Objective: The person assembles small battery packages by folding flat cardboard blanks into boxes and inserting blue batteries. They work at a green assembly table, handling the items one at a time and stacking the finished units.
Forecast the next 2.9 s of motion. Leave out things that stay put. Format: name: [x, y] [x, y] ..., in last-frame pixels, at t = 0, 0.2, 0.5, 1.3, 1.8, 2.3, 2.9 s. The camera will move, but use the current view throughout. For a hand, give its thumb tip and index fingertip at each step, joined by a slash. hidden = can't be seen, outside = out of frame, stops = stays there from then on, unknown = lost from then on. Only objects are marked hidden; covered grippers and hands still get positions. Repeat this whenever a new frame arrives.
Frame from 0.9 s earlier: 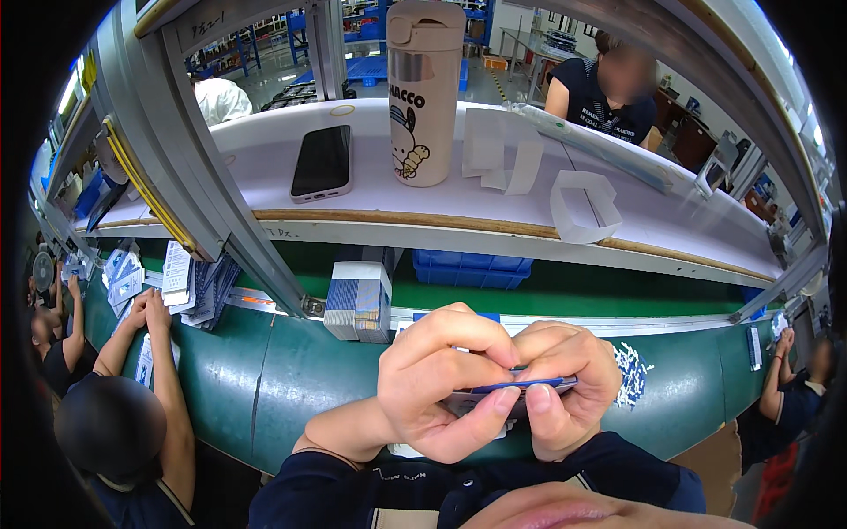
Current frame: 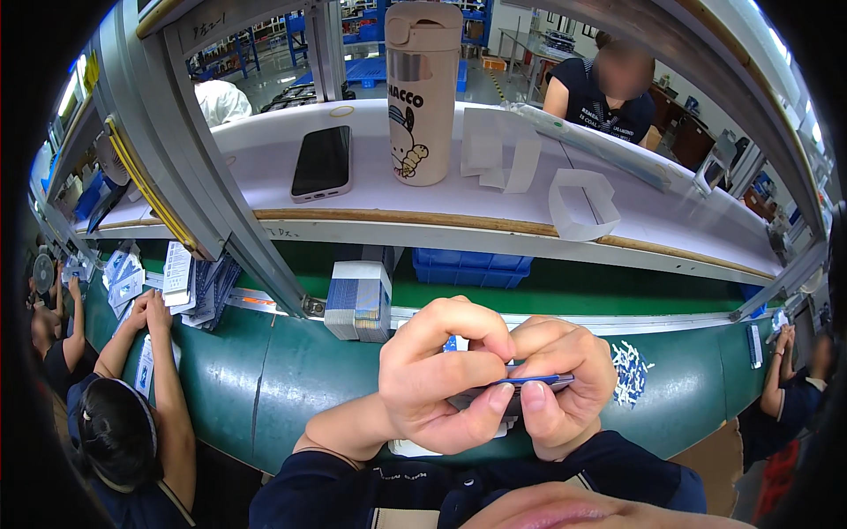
small blue cardboard battery package: [511, 390] [513, 390] [512, 390] [508, 386] [509, 386] [509, 395] [517, 479]
left hand: [506, 387]/[505, 372] [507, 386]/[506, 371] [507, 387]/[506, 372] [506, 385]/[498, 366] [513, 386]/[502, 368] [503, 394]/[495, 375] [505, 479]/[511, 467]
right hand: [508, 386]/[516, 371] [509, 386]/[516, 371] [508, 386]/[516, 371] [506, 384]/[513, 365] [505, 386]/[515, 362] [499, 394]/[511, 373] [526, 458]/[539, 456]

